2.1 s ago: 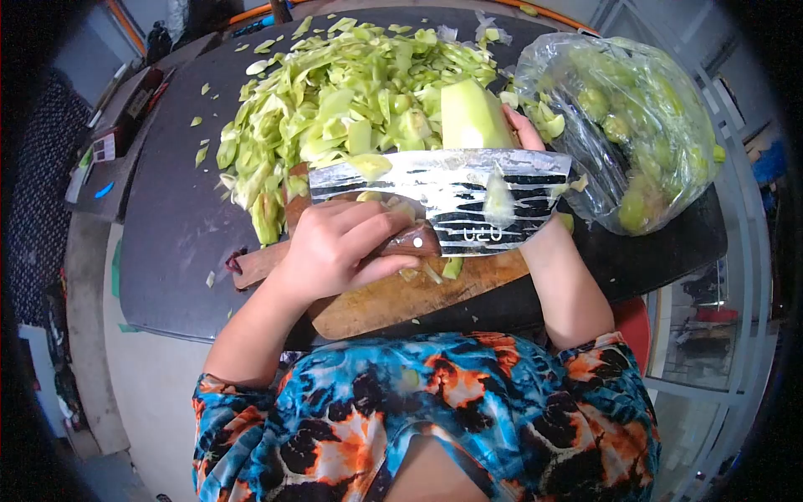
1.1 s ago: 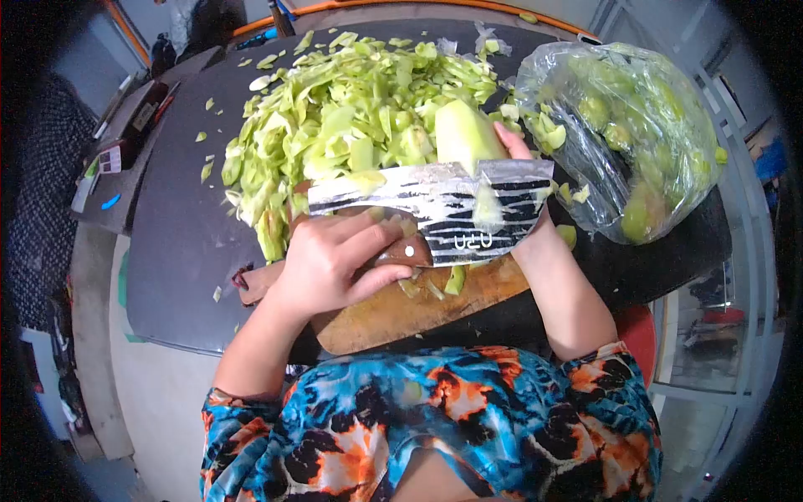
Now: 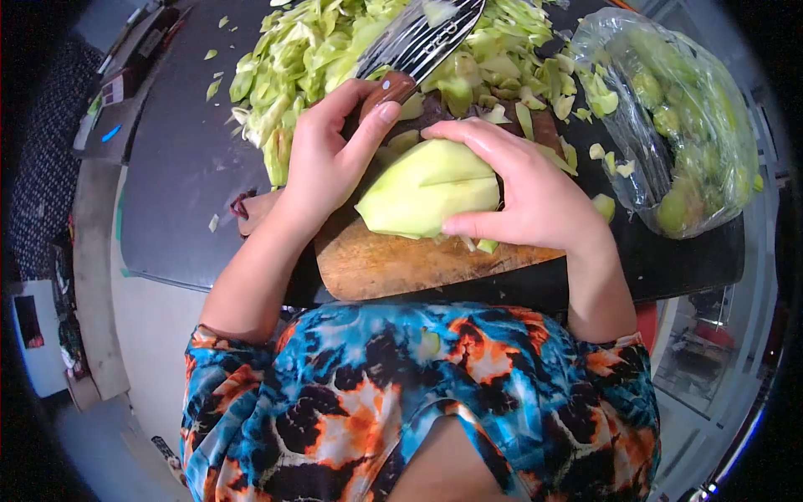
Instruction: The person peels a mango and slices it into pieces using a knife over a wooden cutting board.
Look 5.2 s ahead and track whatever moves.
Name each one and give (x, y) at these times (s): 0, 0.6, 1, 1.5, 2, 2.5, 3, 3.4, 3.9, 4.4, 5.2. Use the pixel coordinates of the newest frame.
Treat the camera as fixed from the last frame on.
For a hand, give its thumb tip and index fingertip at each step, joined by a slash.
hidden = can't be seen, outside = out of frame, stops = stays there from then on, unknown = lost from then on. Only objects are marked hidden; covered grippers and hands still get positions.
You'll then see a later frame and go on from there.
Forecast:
striped cleaver with wooden handle: (417, 40) (413, 6) (514, 180) (507, 159) (360, 2) outside (335, 1) (526, 78) (641, 169) (487, 277) (534, 106)
peeled green mango: (429, 188) (466, 105) (510, 75) (503, 67) (494, 105) (481, 98) (436, 130) (481, 164) (469, 133) (299, 68) (401, 204)
left hand: (396, 108)/(387, 97) (372, 123)/(356, 95) (451, 244)/(450, 193) (450, 229)/(448, 178) (342, 73)/(336, 76) (328, 62)/(335, 73) (317, 59)/(327, 67) (470, 147)/(467, 95) (473, 149)/(500, 88) (330, 87)/(277, 30) (391, 252)/(395, 170)
right hand: (450, 221)/(436, 138) (515, 94)/(486, 85) (545, 78)/(495, 67) (541, 73)/(495, 73) (551, 82)/(501, 62) (517, 124)/(500, 55) (479, 146)/(471, 91) (503, 139)/(480, 92) (635, 249)/(651, 236) (496, 328)/(528, 291) (594, 119)/(583, 113)

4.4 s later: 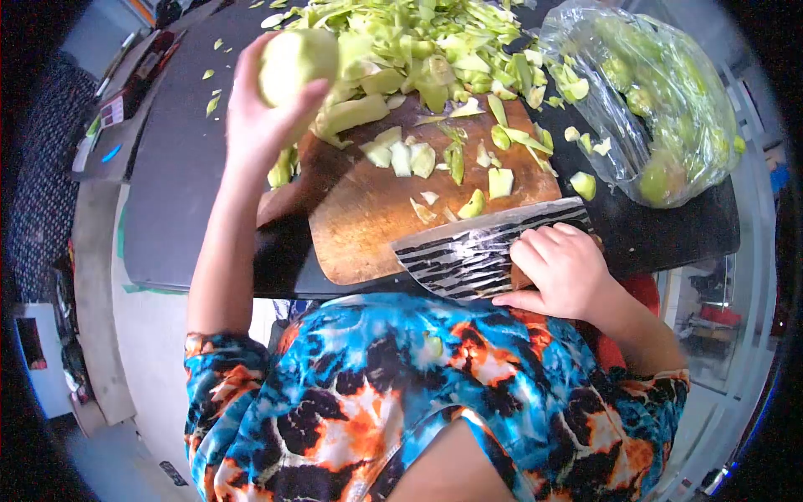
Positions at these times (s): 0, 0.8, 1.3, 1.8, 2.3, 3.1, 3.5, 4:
striped cleaver with wooden handle: (483, 251) (501, 79) (441, 123) (404, 134) (377, 134) (348, 136) (334, 140) (334, 138)
peeled green mango: (299, 68) (394, 181) (401, 180) (400, 192) (398, 192) (402, 199) (402, 198) (394, 204)
left hand: (326, 82)/(278, 38) (389, 229)/(386, 147) (390, 221)/(380, 154) (387, 222)/(377, 163) (387, 225)/(379, 166) (386, 227)/(383, 171) (391, 228)/(376, 176) (389, 221)/(375, 172)
right hand: (499, 301)/(525, 260) (553, 78)/(545, 80) (500, 127)/(497, 113) (434, 118)/(444, 84) (404, 101)/(425, 78) (372, 125)/(399, 94) (362, 149)/(399, 120) (368, 167)/(381, 143)

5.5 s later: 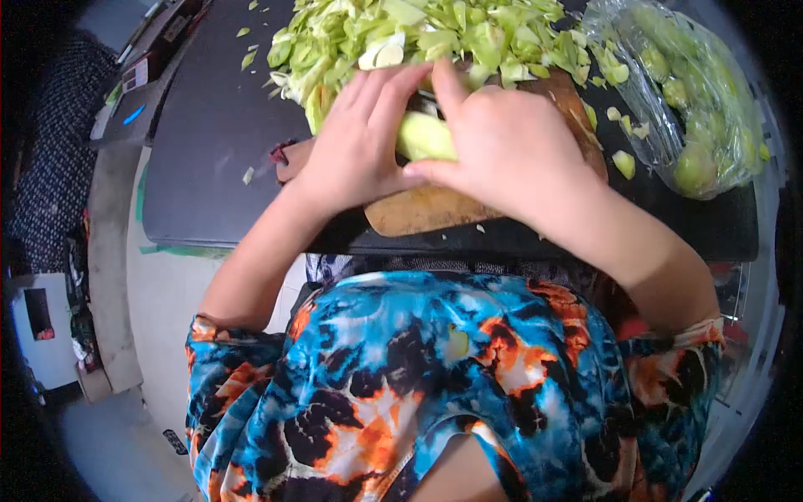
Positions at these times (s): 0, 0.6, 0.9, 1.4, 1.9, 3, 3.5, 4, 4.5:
striped cleaver with wooden handle: (424, 100) (511, 80) (548, 11) (569, 26) (565, 5) (583, 20) (593, 27) (581, 21) outside
peeled green mango: (424, 138) (477, 119) (474, 135) (502, 119) (493, 136) (482, 115) (463, 117) (432, 85) (425, 112)
left hand: (430, 160)/(428, 62) (442, 168)/(470, 86) (446, 175)/(480, 98) (469, 172)/(511, 134) (531, 90)/(560, 52) (484, 148)/(501, 73) (461, 155)/(472, 80) (441, 115)/(444, 51) (416, 135)/(419, 79)
right hand: (418, 166)/(451, 76) (532, 66)/(536, 54) outside/(573, 5) (597, 19)/(592, 32) (600, 6)/(592, 15) (625, 6)/(613, 12) (634, 16)/(625, 28) (625, 12)/(612, 24) (638, 15)/(616, 3)

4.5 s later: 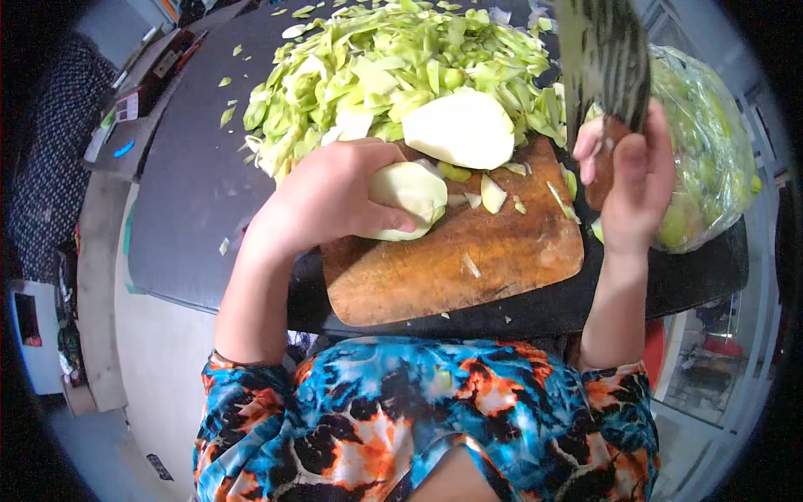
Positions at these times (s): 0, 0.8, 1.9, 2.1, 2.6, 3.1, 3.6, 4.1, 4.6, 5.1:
striped cleaver with wooden handle: (605, 75) (385, 218) (411, 200) (426, 162) (457, 124) (438, 156) (478, 101) (470, 123) (468, 100) (387, 246)
peeled green mango: (408, 198) (387, 107) (386, 101) (381, 85) (379, 152) (385, 129) (412, 147) (402, 152) (413, 138) (390, 108)
left hand: (399, 225)/(403, 164) (378, 99)/(394, 102) (402, 122)/(389, 95) (388, 122)/(386, 91) (399, 139)/(394, 94) (395, 134)/(377, 95) (426, 181)/(404, 103) (416, 169)/(409, 107) (410, 145)/(384, 90) (360, 108)/(396, 93)
right hand: (630, 139)/(611, 101) (426, 291)/(447, 233) (449, 281)/(498, 220) (457, 239)/(507, 194) (489, 213)/(528, 168) (478, 228)/(524, 185) (516, 183)/(541, 153) (496, 198)/(536, 165) (511, 201)/(506, 165) (438, 319)/(480, 243)

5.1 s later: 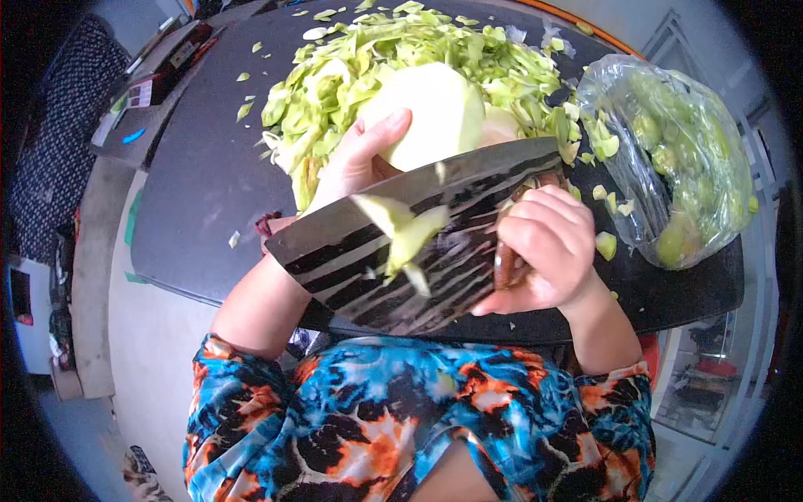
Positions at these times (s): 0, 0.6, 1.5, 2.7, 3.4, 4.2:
striped cleaver with wooden handle: (420, 238) (443, 212) (463, 173) (547, 90) (407, 248) (422, 209)
peeled green mango: (427, 115) (444, 120) (400, 104) (401, 129) (407, 135) (391, 121)
left hand: (402, 112)/(431, 102) (429, 135)/(438, 111) (406, 128)/(406, 94) (389, 106)/(396, 90) (375, 100)/(418, 106) (355, 102)/(425, 118)
right hand: (464, 308)/(505, 239) (480, 286)/(522, 221) (493, 251)/(534, 202) (554, 142)/(566, 147) (443, 310)/(487, 253) (444, 286)/(497, 237)

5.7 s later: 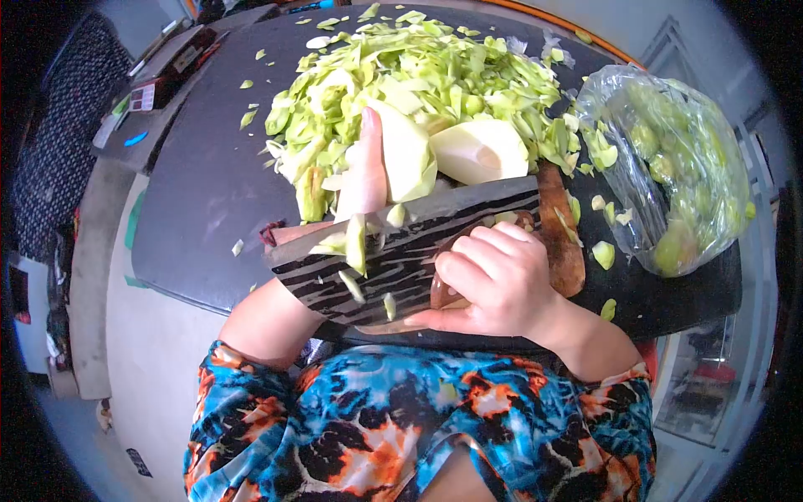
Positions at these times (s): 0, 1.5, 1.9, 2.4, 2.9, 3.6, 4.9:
striped cleaver with wooden handle: (401, 257) (401, 250) (445, 174) (479, 144) (462, 164) (426, 192) (409, 235)
peeled green mango: (404, 153) (408, 153) (380, 113) (390, 142) (382, 147) (384, 125) (410, 137)
left hand: (352, 107)/(409, 130) (362, 110)/(415, 113) (350, 106)/(402, 104) (350, 104)/(394, 101) (344, 107)/(393, 111) (344, 116)/(409, 113) (369, 111)/(421, 117)
right hand: (415, 317)/(458, 276) (416, 309)/(458, 272) (445, 242)/(492, 225) (493, 233)/(534, 211) (475, 262)/(531, 234) (433, 257)/(479, 237) (435, 302)/(482, 250)

